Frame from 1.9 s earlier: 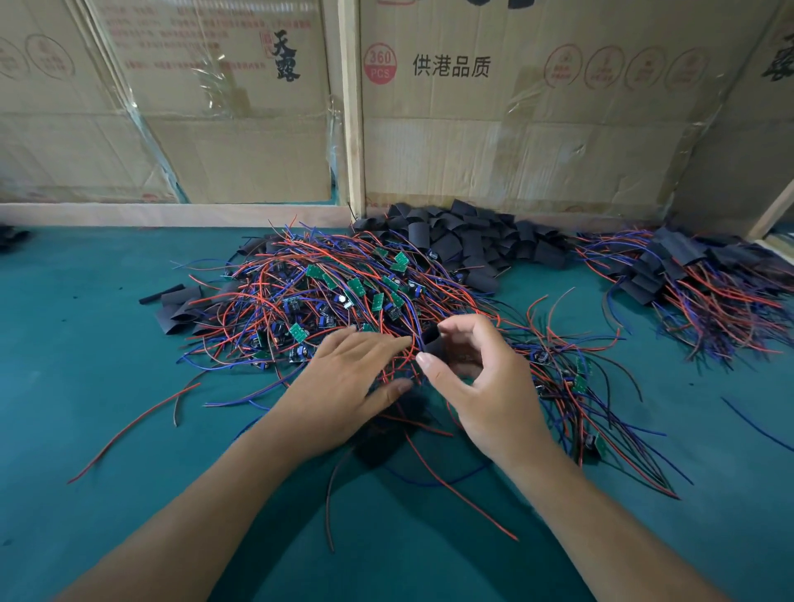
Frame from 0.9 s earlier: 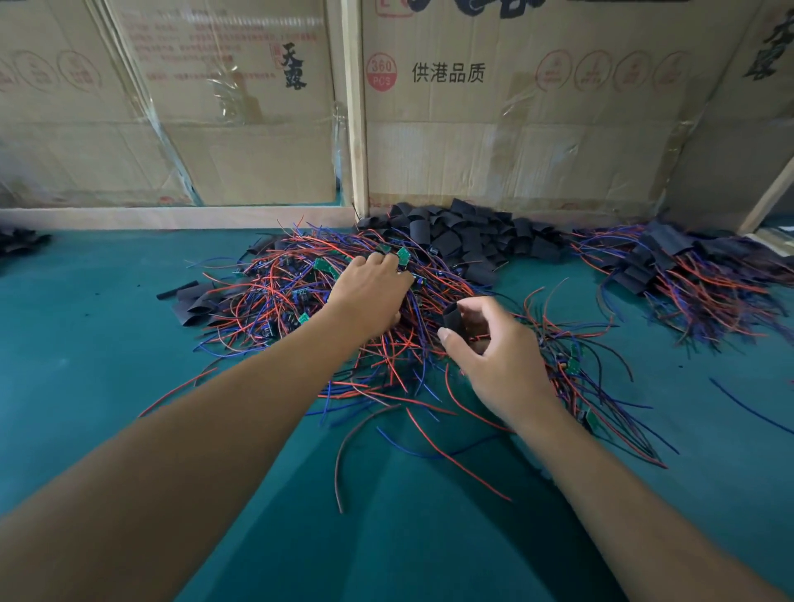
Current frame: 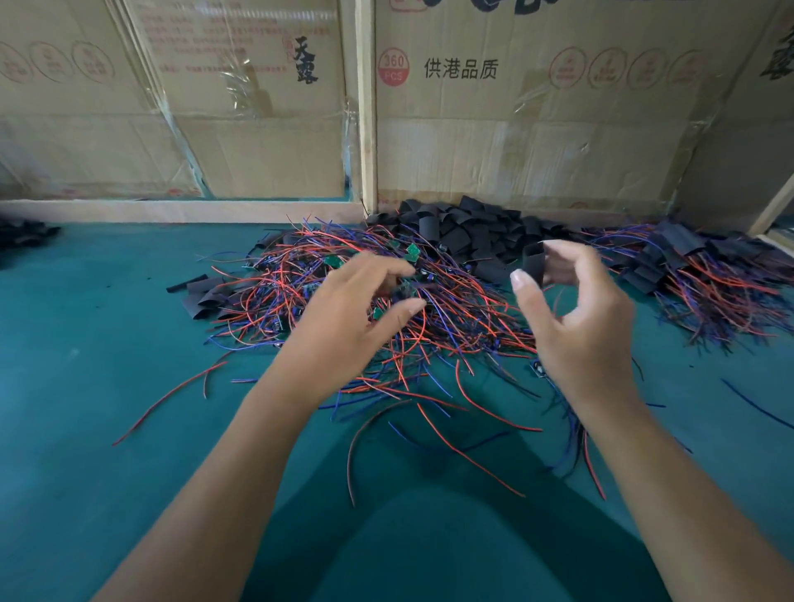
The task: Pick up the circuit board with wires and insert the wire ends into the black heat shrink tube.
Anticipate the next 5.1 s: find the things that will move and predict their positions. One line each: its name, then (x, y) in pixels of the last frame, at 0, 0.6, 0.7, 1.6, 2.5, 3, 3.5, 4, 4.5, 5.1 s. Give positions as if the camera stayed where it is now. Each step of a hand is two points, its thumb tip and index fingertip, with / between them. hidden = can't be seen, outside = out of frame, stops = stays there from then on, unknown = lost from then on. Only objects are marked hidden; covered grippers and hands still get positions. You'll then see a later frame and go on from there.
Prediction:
black heat shrink tube: (533, 263) (490, 290) (467, 305) (520, 278) (505, 295) (512, 295) (509, 299) (510, 295) (469, 327) (484, 336)
circuit board with wires: (390, 289) (367, 304) (365, 304) (394, 319) (377, 306) (383, 309) (383, 311) (394, 321) (400, 323) (427, 338)
left hand: (418, 296)/(411, 276) (384, 283)/(388, 268) (384, 286)/(388, 267) (425, 313)/(434, 329) (409, 288)/(416, 313) (416, 296)/(421, 320) (416, 295)/(416, 318) (430, 306)/(427, 330) (434, 311)/(434, 331) (437, 311)/(434, 346)
right hand: (523, 271)/(541, 250) (480, 306)/(487, 280) (459, 324)/(461, 293) (529, 270)/(500, 261) (489, 308)/(502, 275) (496, 307)/(506, 273) (492, 306)/(508, 277) (494, 305)/(507, 270) (458, 335)/(459, 298) (465, 345)/(461, 315)

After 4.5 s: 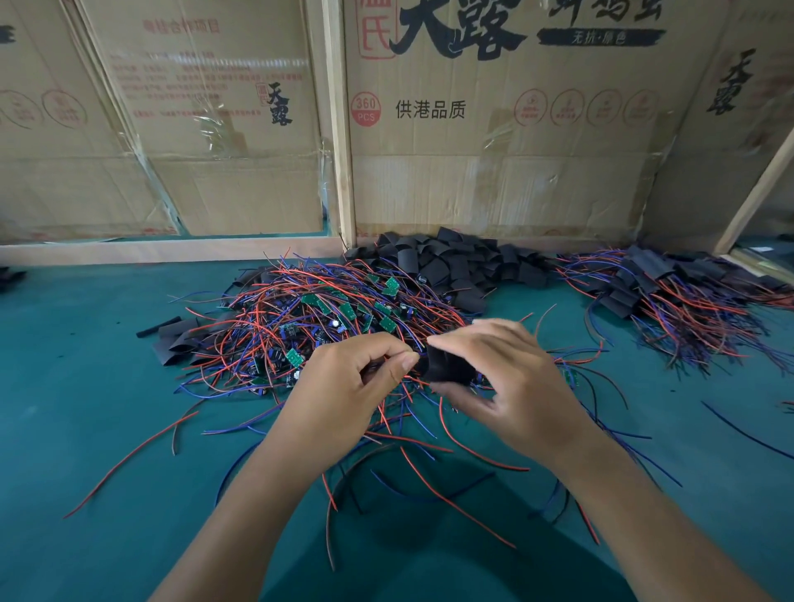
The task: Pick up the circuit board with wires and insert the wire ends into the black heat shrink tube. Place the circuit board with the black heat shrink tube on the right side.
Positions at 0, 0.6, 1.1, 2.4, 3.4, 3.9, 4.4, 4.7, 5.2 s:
black heat shrink tube: (448, 366) (463, 374) (460, 370) (442, 383) (442, 389) (507, 312) (657, 210) hidden hidden
circuit board with wires: (376, 367) (405, 379) (420, 363) (423, 383) (430, 390) (505, 310) (654, 210) hidden hidden
left hand: (410, 353)/(411, 373) (413, 352)/(414, 386) (422, 369)/(417, 371) (414, 384)/(407, 382) (410, 393)/(406, 394) (395, 336)/(421, 352) (417, 361)/(424, 388) stops
right hand: (437, 376)/(436, 336) (445, 384)/(440, 353) (443, 384)/(434, 345) (433, 400)/(422, 357) (437, 404)/(429, 375) (496, 313)/(496, 313) (672, 225)/(674, 212) (679, 283)/(667, 265) (479, 281)/(485, 271)

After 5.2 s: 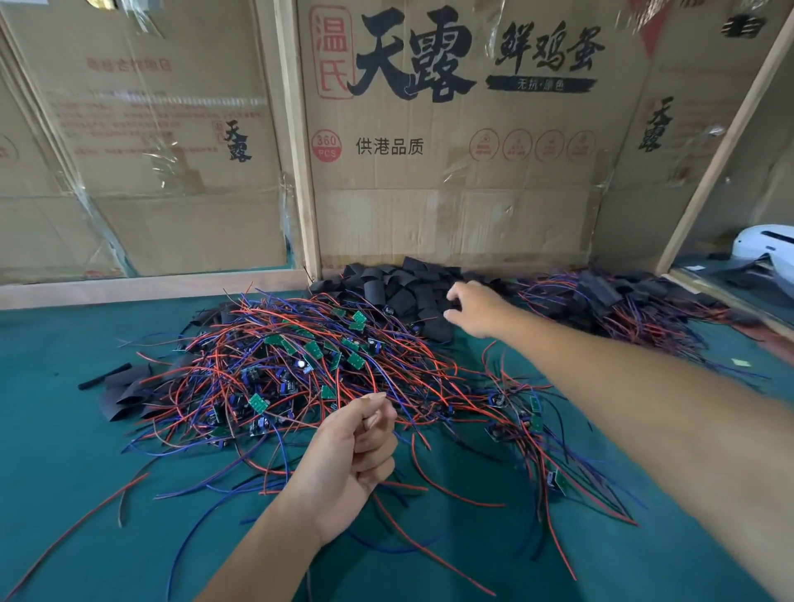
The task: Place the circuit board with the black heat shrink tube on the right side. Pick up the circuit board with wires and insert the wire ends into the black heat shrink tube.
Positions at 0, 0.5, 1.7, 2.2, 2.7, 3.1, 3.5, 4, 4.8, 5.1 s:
black heat shrink tube: hidden hidden (416, 429) (438, 411) (435, 411) stops
circuit board with wires: hidden hidden hidden hidden hidden hidden hidden (252, 402) (241, 374) (258, 368)
left hand: (384, 399)/(392, 425) (387, 397)/(392, 421) (441, 447)/(410, 398) (442, 459)/(410, 384) (407, 428)/(394, 398) (397, 420)/(389, 415) (273, 398)/(255, 391) (270, 395)/(244, 402) (262, 355)/(231, 363) (280, 357)/(269, 361)
right hand: (445, 310)/(450, 299) (428, 318)/(446, 322) (403, 401)/(392, 426) (417, 424)/(429, 411) (420, 420)/(428, 397) (419, 422)/(430, 393) (416, 430)/(425, 399) stops

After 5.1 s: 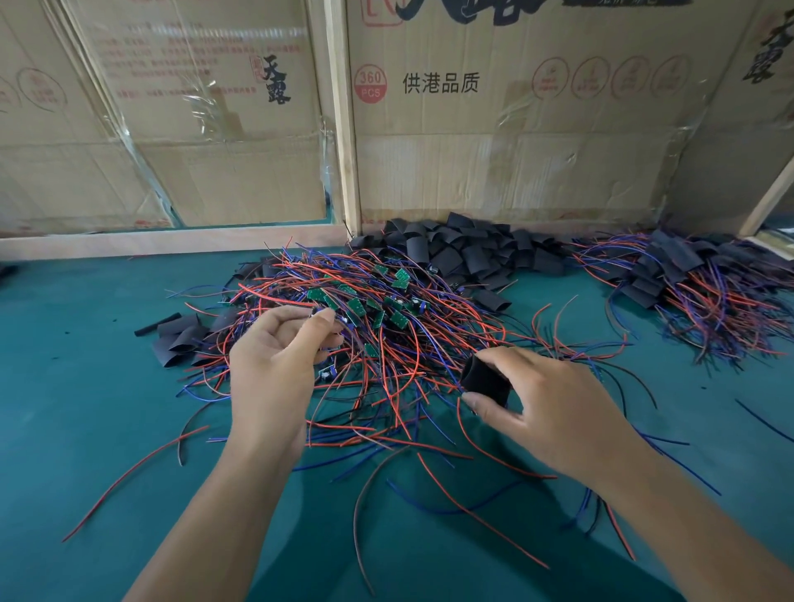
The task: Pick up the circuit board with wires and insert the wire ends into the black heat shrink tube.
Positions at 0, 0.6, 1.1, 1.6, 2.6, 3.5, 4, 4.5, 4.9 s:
black heat shrink tube: (485, 381) (487, 380) (474, 374) (469, 381) (462, 385) (456, 404) (475, 373) (478, 376) (469, 383)
circuit board with wires: (304, 323) (300, 303) (301, 303) (312, 307) (316, 316) (314, 310) (421, 367) (440, 367) (448, 379)
left hand: (326, 313)/(315, 317) (307, 299)/(309, 307) (310, 300)/(312, 310) (319, 306)/(321, 316) (314, 309)/(316, 310) (325, 310)/(322, 312) (439, 368)/(432, 366) (428, 365)/(427, 372) (445, 379)/(435, 389)
right hand: (466, 393)/(477, 363) (467, 395)/(479, 363) (463, 391)/(463, 346) (463, 401)/(457, 362) (454, 405)/(448, 361) (445, 422)/(434, 378) (457, 387)/(459, 349) (464, 389)/(461, 350) (460, 399)/(450, 355)

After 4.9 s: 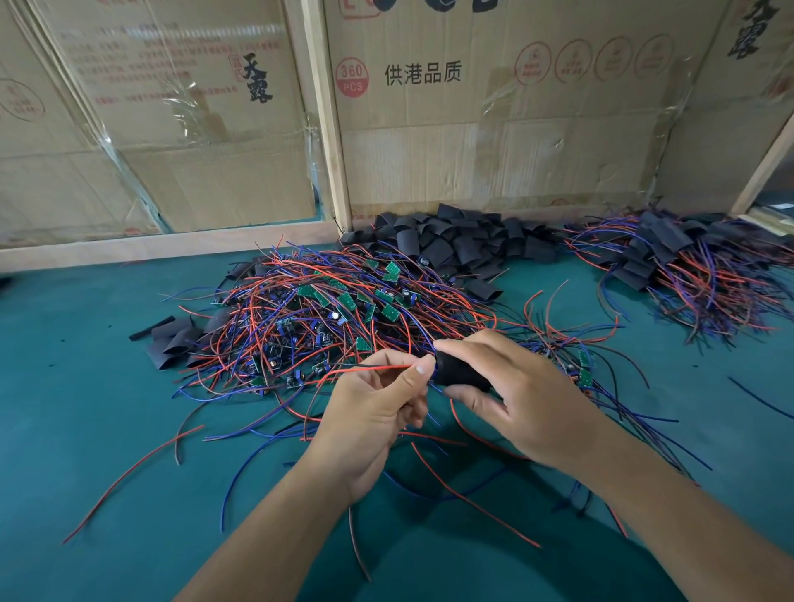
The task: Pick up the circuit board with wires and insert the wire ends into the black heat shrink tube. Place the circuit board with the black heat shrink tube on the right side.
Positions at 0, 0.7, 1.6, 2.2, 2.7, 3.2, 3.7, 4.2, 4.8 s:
black heat shrink tube: (459, 371) (457, 374) (448, 387) (455, 371) (671, 168) hidden hidden hidden hidden
circuit board with wires: (437, 367) (441, 371) (439, 386) (453, 371) (667, 168) hidden hidden hidden hidden
black heat shrink tube: hidden hidden hidden hidden hidden hidden hidden (418, 381) (436, 346)
left hand: (433, 368)/(425, 378) (428, 370)/(430, 372) (434, 382)/(440, 369) (416, 364)/(436, 359) (452, 401)/(490, 415) (441, 384)/(486, 397) (427, 375)/(474, 388) (410, 359)/(443, 380) (353, 312)/(355, 292)
right hand: (450, 387)/(440, 344) (449, 387)/(436, 344) (433, 414)/(435, 371) (455, 375)/(447, 358) (687, 190)/(686, 170) (509, 238)/(513, 253) (481, 249)/(491, 234) (403, 391)/(404, 354) (429, 351)/(427, 336)

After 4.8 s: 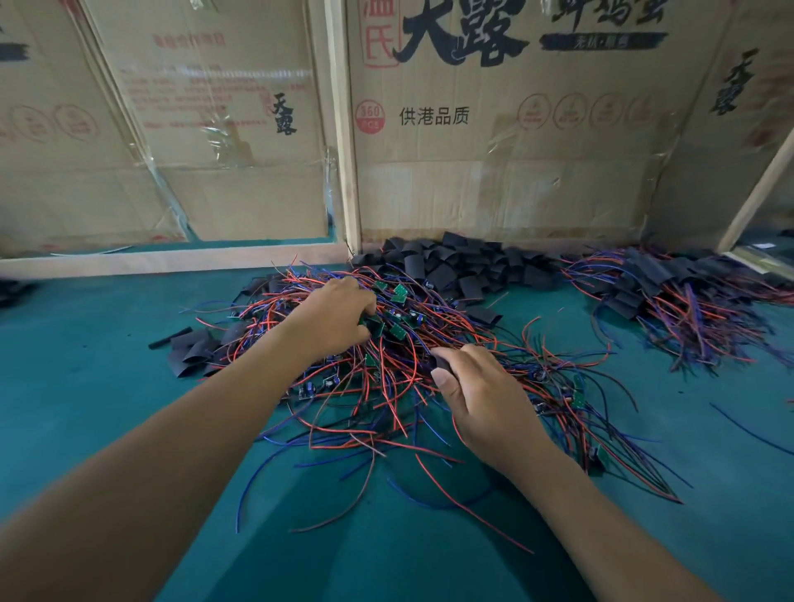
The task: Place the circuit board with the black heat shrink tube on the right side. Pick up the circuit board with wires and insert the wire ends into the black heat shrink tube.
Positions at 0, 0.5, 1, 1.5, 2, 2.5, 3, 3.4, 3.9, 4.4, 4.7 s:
black heat shrink tube: (442, 364) (446, 360) (480, 344) (484, 347) (480, 357) (477, 365) (468, 363) (455, 377) stops
circuit board with wires: (370, 319) (357, 312) (342, 303) (323, 254) (326, 317) (321, 333) (306, 331) (300, 331) (312, 334) stops
left hand: (364, 329)/(366, 311) (362, 314)/(367, 305) (354, 343)/(349, 311) (326, 267)/(347, 254) (332, 321)/(328, 306) (328, 336)/(304, 335) (321, 329)/(316, 328) (313, 329)/(309, 328) (327, 333)/(322, 332) stops
right hand: (437, 367)/(433, 354) (442, 360)/(438, 357) (477, 347)/(477, 343) (482, 347)/(483, 347) (465, 358)/(483, 343) (460, 369)/(475, 352) (444, 370)/(457, 345) (433, 387)/(444, 360) (439, 383)/(457, 362) (437, 381)/(449, 355) (435, 383)/(447, 355)

